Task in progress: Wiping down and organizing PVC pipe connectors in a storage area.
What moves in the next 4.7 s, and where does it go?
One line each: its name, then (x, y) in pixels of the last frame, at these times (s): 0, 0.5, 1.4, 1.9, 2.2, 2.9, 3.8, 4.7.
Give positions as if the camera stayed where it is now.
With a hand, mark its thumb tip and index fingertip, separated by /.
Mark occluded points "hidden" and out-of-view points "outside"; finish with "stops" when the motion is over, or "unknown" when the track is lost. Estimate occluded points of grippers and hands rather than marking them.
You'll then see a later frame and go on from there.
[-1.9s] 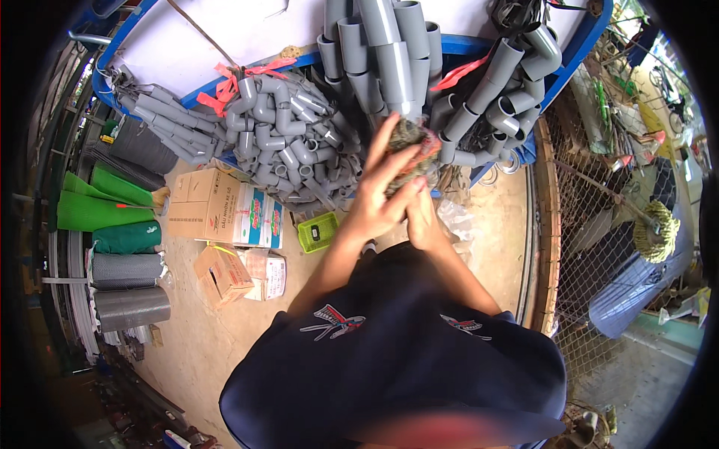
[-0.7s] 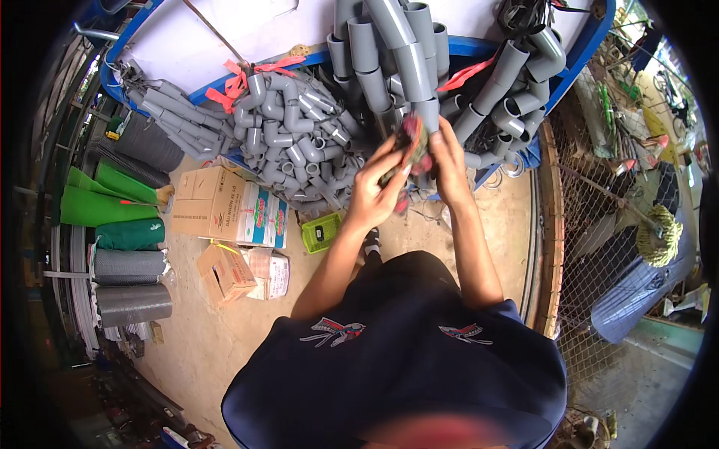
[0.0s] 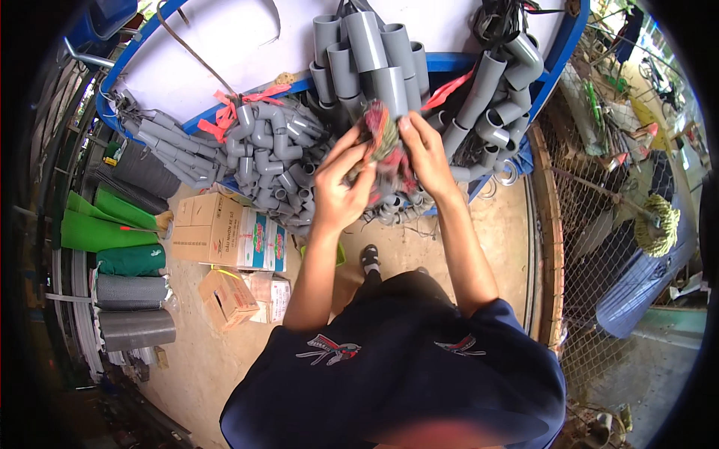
red and grey patterned rag: (385, 146) (402, 69) (365, 200) (359, 179) (390, 187) (352, 245) (358, 230) (407, 197)
strung bunch of large grey PVC elbows: (380, 84) (376, 60) (375, 112) (386, 123) (371, 129) (370, 124) (386, 115) (388, 123)
left hand: (368, 156)/(367, 137) (389, 97)/(391, 81) (383, 217)/(381, 214) (364, 191)/(353, 181) (382, 213)/(382, 200) (354, 246)/(352, 236) (360, 232)/(357, 220) (397, 224)/(400, 212)
right hand: (399, 122)/(393, 129) (402, 119)/(389, 121) (408, 199)/(388, 186) (470, 194)/(418, 187) (430, 193)/(406, 197) (406, 187)/(403, 178) (424, 160)/(425, 141) (398, 220)/(405, 195)

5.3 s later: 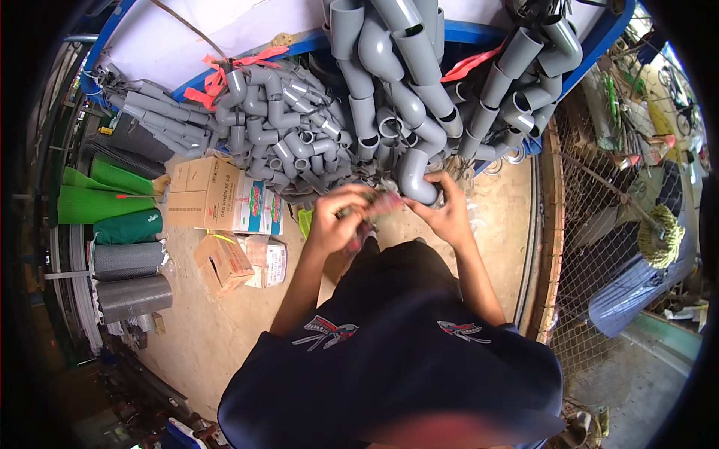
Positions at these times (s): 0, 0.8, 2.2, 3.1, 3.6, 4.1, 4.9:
red and grey patterned rag: (375, 211) (391, 212) (390, 176) (362, 166) (346, 175) (359, 193) (345, 170)
strung bunch of large grey PVC elbows: (404, 95) (412, 116) (402, 101) (401, 96) (405, 107) (401, 100) (395, 92)
left hand: (359, 212)/(366, 208) (400, 186)/(405, 174) (374, 205)/(385, 182) (386, 179)/(376, 153) (363, 187)/(365, 180) (366, 198)/(369, 192) (317, 163)/(329, 145)
right hand: (411, 200)/(426, 179) (433, 180)/(445, 159) (417, 168)/(418, 150) (425, 151)/(401, 152) (429, 151)/(432, 141) (384, 197)/(401, 171) (418, 171)/(422, 152)

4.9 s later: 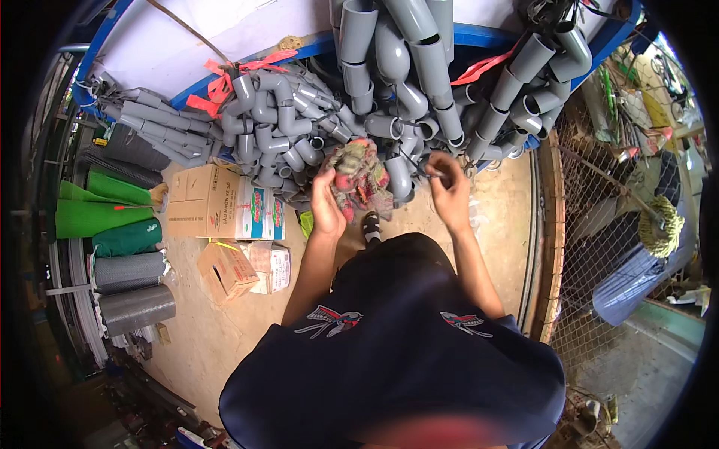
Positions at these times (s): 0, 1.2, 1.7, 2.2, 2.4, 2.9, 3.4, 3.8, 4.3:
red and grey patterned rag: (359, 176) (426, 170) (403, 176) (420, 176) (407, 179) (443, 176) (416, 170) (400, 176) (417, 163)
left hand: (331, 170)/(342, 151) (428, 192)/(425, 171) (396, 186)/(401, 177) (423, 180)/(421, 160) (409, 177)/(414, 174) (438, 185)/(432, 170) (415, 195)/(417, 184) (397, 191)/(396, 183) (408, 183)/(410, 175)
right hand: (429, 174)/(433, 155) (446, 140)/(435, 145) (450, 137)/(443, 149) (437, 135)/(429, 139) (443, 139)/(438, 150) (446, 154)/(420, 150) (453, 159)/(418, 150) (455, 158)/(420, 144) (445, 166)/(421, 149)

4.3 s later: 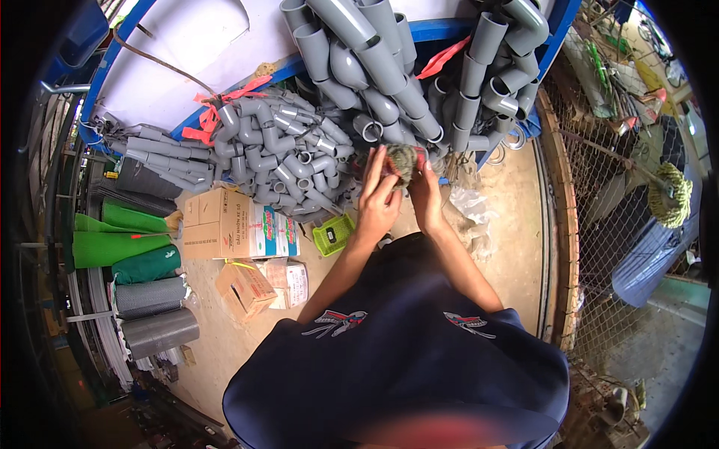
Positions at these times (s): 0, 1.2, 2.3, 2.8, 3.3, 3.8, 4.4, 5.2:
red and grey patterned rag: (402, 163) (362, 138) (360, 125) (389, 136) (403, 163) (406, 169) (356, 240) (415, 224)
strung bunch of large grey PVC elbows: (373, 90) (381, 93) (375, 77) (376, 74) (386, 81) (391, 88) (396, 172) (396, 172)
left hand: (396, 183)/(396, 175) (377, 154)/(369, 127) (385, 145)/(381, 142) (392, 157)/(392, 140) (399, 182)/(396, 160) (391, 183)/(392, 170) (341, 230)/(340, 233) (409, 241)/(412, 232)
right hand: (429, 162)/(406, 149) (402, 186)/(394, 172) (419, 143)/(395, 129) (403, 147)/(403, 131) (437, 129)/(419, 127) (423, 148)/(425, 139) (452, 238)/(453, 230) (409, 236)/(414, 224)

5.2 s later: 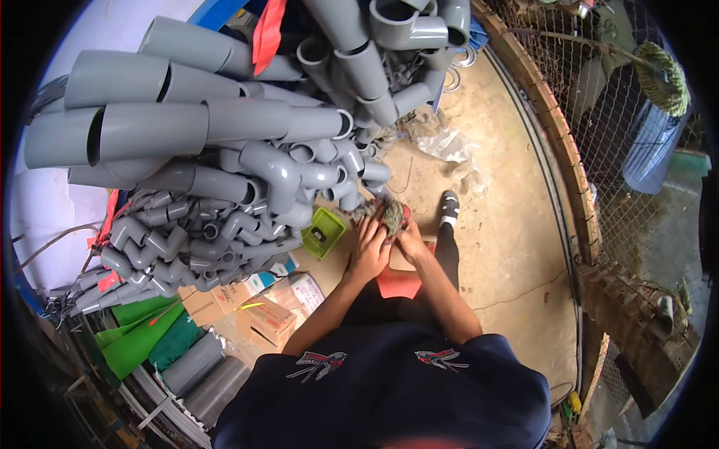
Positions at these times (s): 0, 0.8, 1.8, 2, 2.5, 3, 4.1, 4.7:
red and grey patterned rag: (386, 216) (359, 260) (369, 211) (361, 225) (369, 197) (387, 181) (378, 178) (371, 182)
red plastic stool: (399, 281) (398, 271) (404, 241) stops
string of pale threaded PVC fittings: hidden hidden (362, 166) (360, 173) (396, 173) (390, 160) (392, 180) (386, 173)
left hand: (388, 239)/(387, 227) (348, 265)/(349, 256) (353, 223)/(354, 214) (343, 237)/(347, 229) (365, 208)/(359, 199) (391, 192)/(387, 185) (370, 184)/(367, 174) (371, 185)/(369, 176)
right hand: (387, 227)/(388, 210) (393, 287)/(398, 275) (354, 160)/(363, 135) (356, 161)/(360, 148) (393, 187)/(400, 176) (385, 187)/(390, 168) (392, 182)/(386, 173) (386, 185)/(384, 172)

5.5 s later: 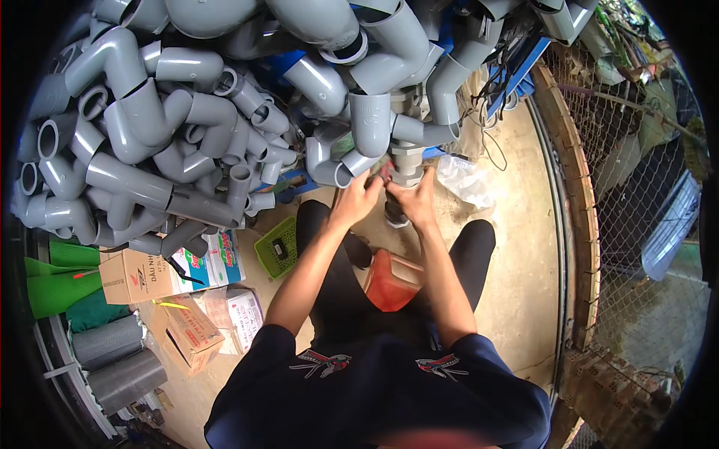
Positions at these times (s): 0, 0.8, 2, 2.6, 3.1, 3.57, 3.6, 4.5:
red and grey patterned rag: (382, 172) (381, 163) (379, 163) (420, 160) (373, 159) (414, 168) (412, 167) (400, 156)
string of pale threaded PVC fittings: (404, 168) (391, 161) (388, 156) (433, 125) (395, 174) (396, 145) (396, 145) (390, 196)
left hand: (387, 182)/(386, 171) (377, 178)/(374, 166) (374, 150)/(369, 143) (417, 179)/(416, 162) (368, 156)/(368, 147) (415, 187)/(413, 172) (413, 184)/(410, 169) (395, 172)/(396, 157)
right hand: (393, 183)/(410, 167) (379, 180)/(397, 158) (374, 152)/(386, 131) (405, 161)/(421, 146) (392, 165)/(407, 148) (392, 173)/(393, 147) (391, 172)/(393, 146) (393, 162)/(407, 149)

